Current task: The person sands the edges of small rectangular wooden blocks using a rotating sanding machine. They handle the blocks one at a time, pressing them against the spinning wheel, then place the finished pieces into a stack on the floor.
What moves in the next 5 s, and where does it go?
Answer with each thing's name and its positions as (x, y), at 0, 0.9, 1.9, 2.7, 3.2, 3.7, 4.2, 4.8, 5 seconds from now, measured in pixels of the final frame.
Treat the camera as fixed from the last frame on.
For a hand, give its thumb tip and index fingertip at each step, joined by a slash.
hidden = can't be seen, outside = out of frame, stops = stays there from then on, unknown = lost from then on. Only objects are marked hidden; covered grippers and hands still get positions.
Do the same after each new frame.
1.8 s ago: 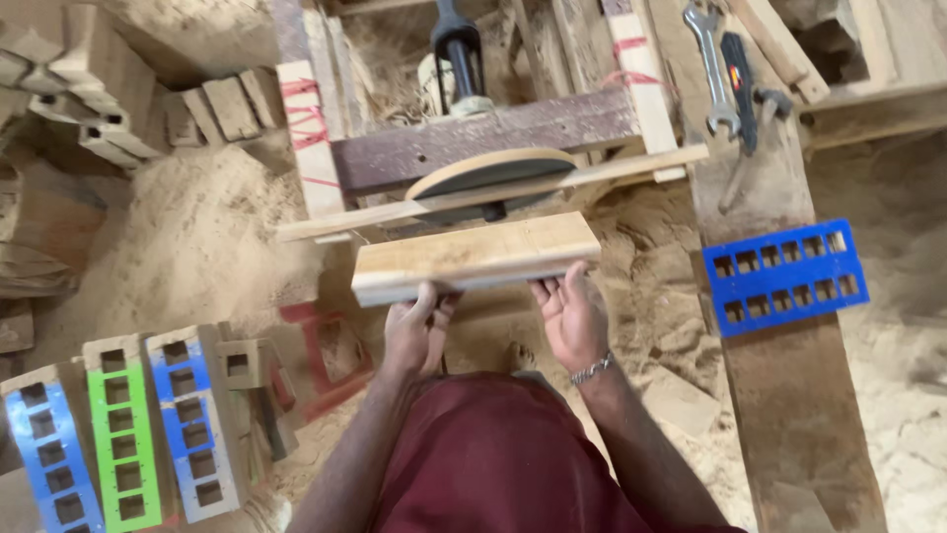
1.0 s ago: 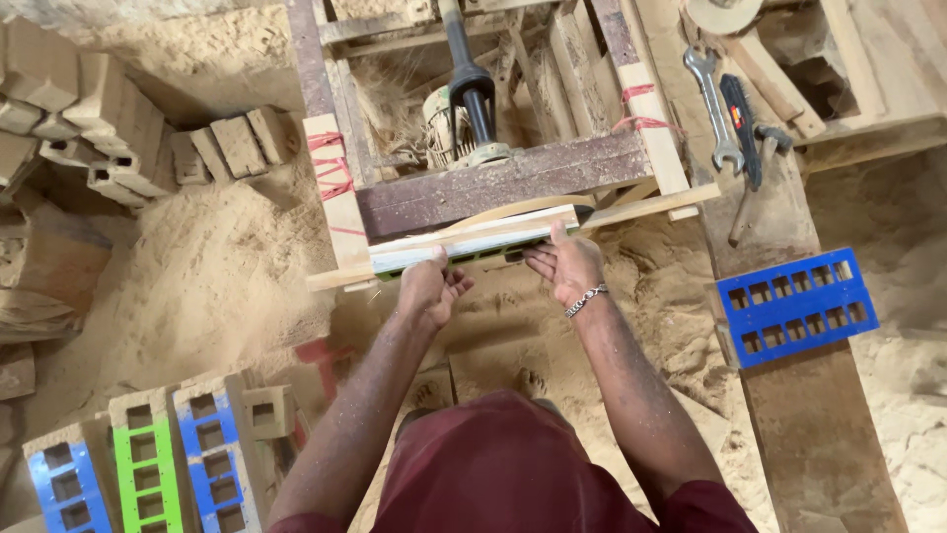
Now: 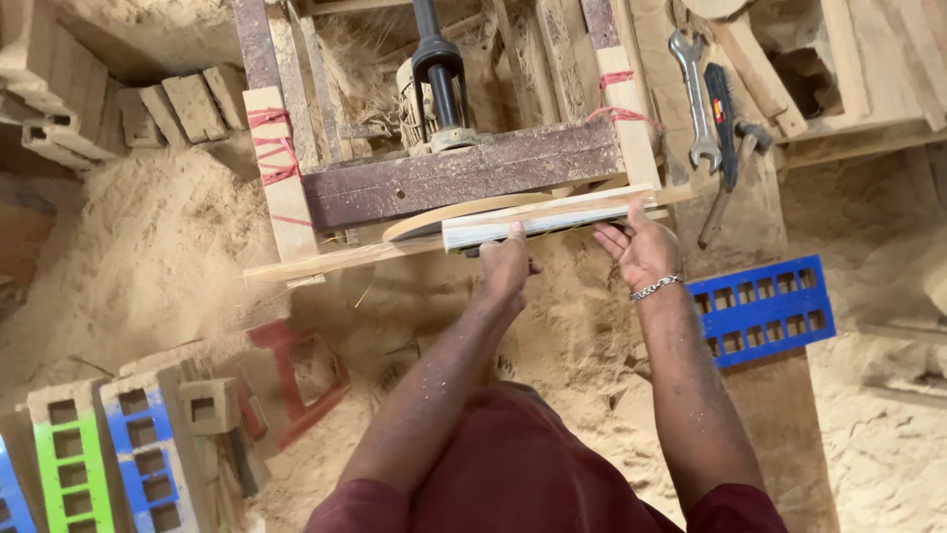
green-faced wooden block with square holes: (549, 221) (623, 389) (666, 480) (613, 433) (523, 389) (515, 345) (516, 337) (527, 333) (529, 332)
left hand: (517, 222)/(525, 242) (547, 375)/(555, 383) (551, 423)/(571, 449) (535, 454)/(523, 408) (504, 363)/(505, 347) (490, 309)/(496, 310) (491, 305)/(480, 302) (506, 300)/(506, 297) (508, 299)/(514, 296)
right hand: (636, 201)/(620, 205) (733, 438)/(713, 420) outside (621, 446)/(634, 421) (548, 334)/(523, 317) (526, 291)/(505, 295) (522, 282)/(508, 291) (537, 278)/(531, 279) (542, 280)/(532, 285)

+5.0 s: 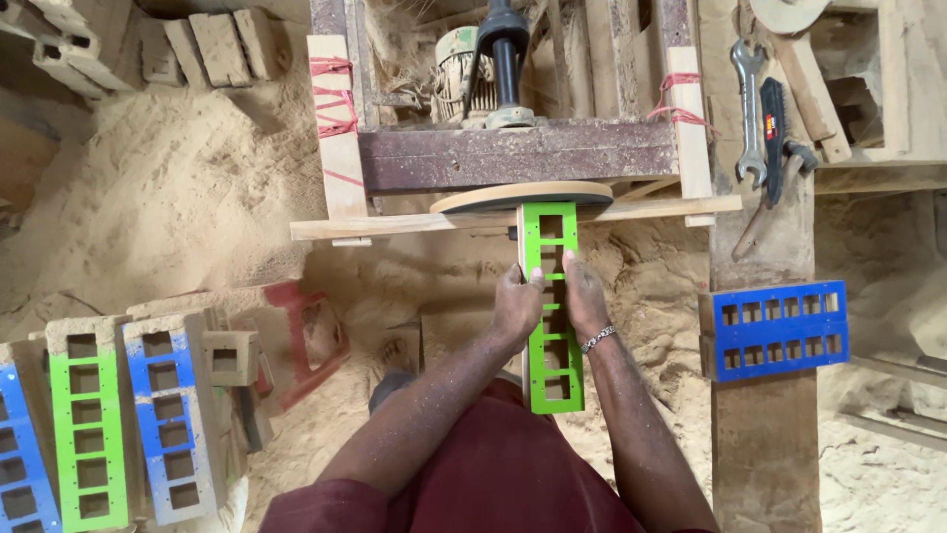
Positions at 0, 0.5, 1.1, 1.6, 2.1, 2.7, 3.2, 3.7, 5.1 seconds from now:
green-faced wooden block with square holes: (552, 306) (560, 294) (596, 290) (613, 373) (595, 384) (534, 343) (510, 305) (548, 305) (512, 367)
left hand: (538, 271)/(541, 270) (547, 258)/(538, 255) (587, 262)/(585, 264) (578, 405)/(576, 346) (549, 407)/(556, 352) (519, 322)/(519, 302) (486, 269)/(496, 269) (530, 268)/(529, 269) (517, 364)/(512, 309)
right hand: (571, 256)/(556, 263) (581, 245)/(564, 257) (621, 247)/(597, 264) (624, 402)/(616, 354) (617, 413)/(623, 377) (555, 332)/(538, 311) (528, 272)/(506, 277) (568, 274)/(546, 282) (604, 338)/(585, 336)

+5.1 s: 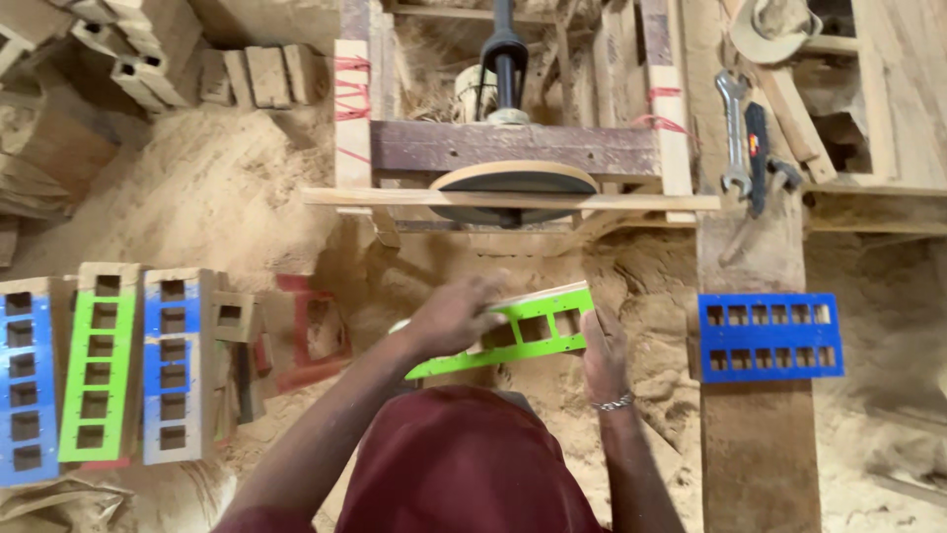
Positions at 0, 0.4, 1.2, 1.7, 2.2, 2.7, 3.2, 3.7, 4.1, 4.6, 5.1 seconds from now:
green-faced wooden block with square holes: (497, 332) (431, 259) (398, 192) (466, 191) (538, 194) (725, 413) (805, 460) (784, 431) (778, 396) (778, 396) hidden
left hand: (499, 321)/(499, 274) (351, 279)/(372, 286) (355, 211)/(366, 217) (417, 221)/(427, 222) (479, 223)/(485, 229) (616, 352)/(614, 346) (503, 380)/(490, 356) (438, 402)/(434, 394) (423, 406)/(420, 406) (443, 397)/(445, 401) (464, 395)/(457, 397)
right hand: (588, 312)/(571, 313) (548, 262)/(514, 270) (506, 209)/(496, 215) (570, 205)/(548, 223) (623, 206)/(601, 221) (595, 428)/(664, 407) (691, 435)/(723, 451) (700, 432)/(725, 439) (599, 417)/(608, 416) (560, 422)/(568, 421) (533, 398)/(539, 387)

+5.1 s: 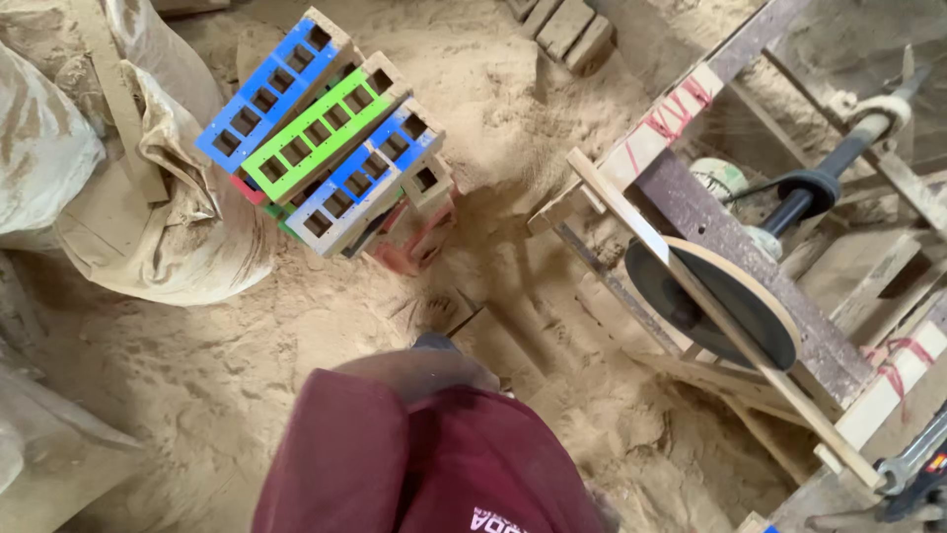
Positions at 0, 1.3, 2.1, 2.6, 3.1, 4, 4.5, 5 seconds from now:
blue-faced wooden block with square holes: (364, 178) (364, 178) (364, 178) (385, 185) (490, 225) (673, 376) (648, 242) (660, 233)
left hand: (510, 405)/(495, 398) (509, 412)/(507, 396) (469, 288)/(471, 271) (401, 227)/(364, 190) (481, 229)/(482, 232) (571, 298)/(578, 279) (568, 205)/(568, 199) (580, 208)/(578, 200)
right hand: (552, 456)/(557, 451) (554, 461)/(563, 456) (613, 459)/(623, 454) (575, 493)/(586, 492) (581, 467)/(598, 462) (672, 454)/(669, 433) (693, 312)/(650, 311) (709, 307)/(669, 313)

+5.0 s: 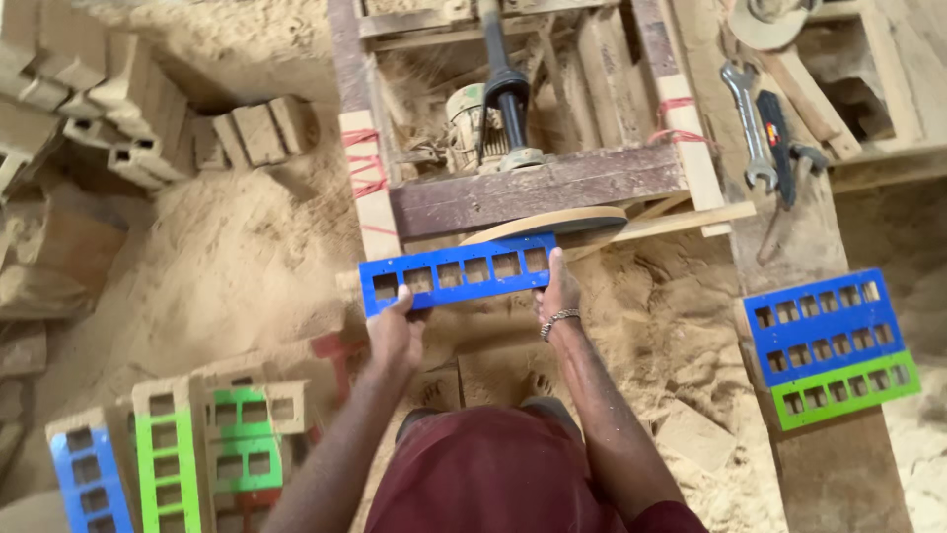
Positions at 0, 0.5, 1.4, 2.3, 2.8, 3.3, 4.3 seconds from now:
blue-faced wooden block with square holes: (459, 274) (517, 271) (619, 240) (495, 277) (533, 272) (612, 261) (618, 382)
left hand: (404, 288)/(398, 279) (469, 286)/(452, 271) (572, 251)/(564, 250) (436, 291)/(442, 285) (478, 289)/(474, 284) (562, 273)/(555, 274) (584, 416)/(545, 347)
right hand: (559, 249)/(542, 282) (623, 244)/(603, 271) (724, 221)/(700, 249) (594, 258)/(579, 286) (627, 246)/(614, 275) (709, 236)/(691, 260) (630, 404)/(647, 366)

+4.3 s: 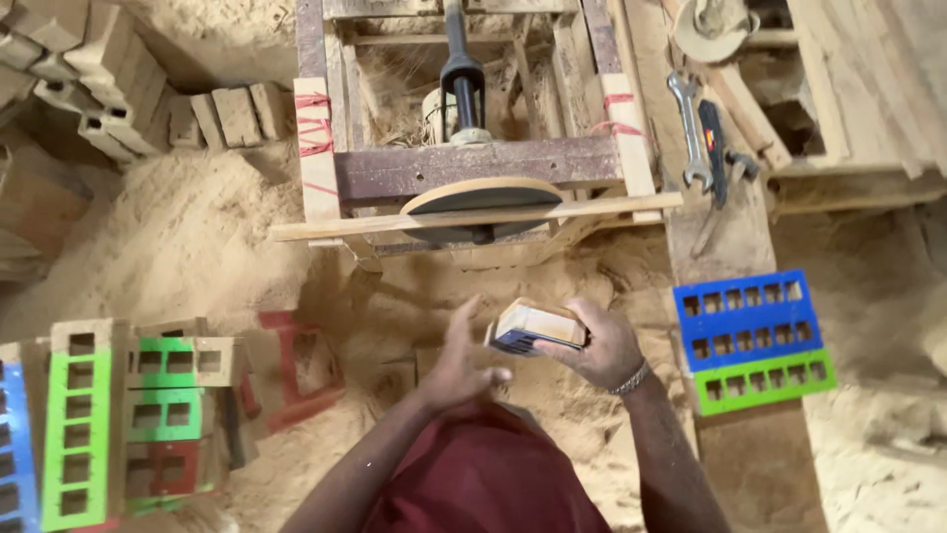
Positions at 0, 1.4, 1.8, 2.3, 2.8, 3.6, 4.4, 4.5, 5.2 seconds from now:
blue-faced wooden block with square holes: (537, 329) (517, 296) (561, 299) (586, 283) (502, 311) (547, 294) (531, 330) (499, 337) (395, 231)
left hand: (507, 365)/(477, 299) (500, 255)/(508, 265) (544, 257)/(549, 267) (578, 258)/(578, 255) (479, 272)/(495, 283) (527, 252)/(532, 268) (501, 308)/(502, 291) (455, 312)/(458, 298) (353, 239)/(353, 235)
right hand: (543, 347)/(563, 314) (531, 246)/(518, 260) (575, 245)/(556, 269) (608, 250)/(591, 256) (517, 265)/(504, 273) (561, 244)/(551, 269) (529, 302)/(546, 287) (519, 314)/(536, 279) (486, 221)/(473, 249)

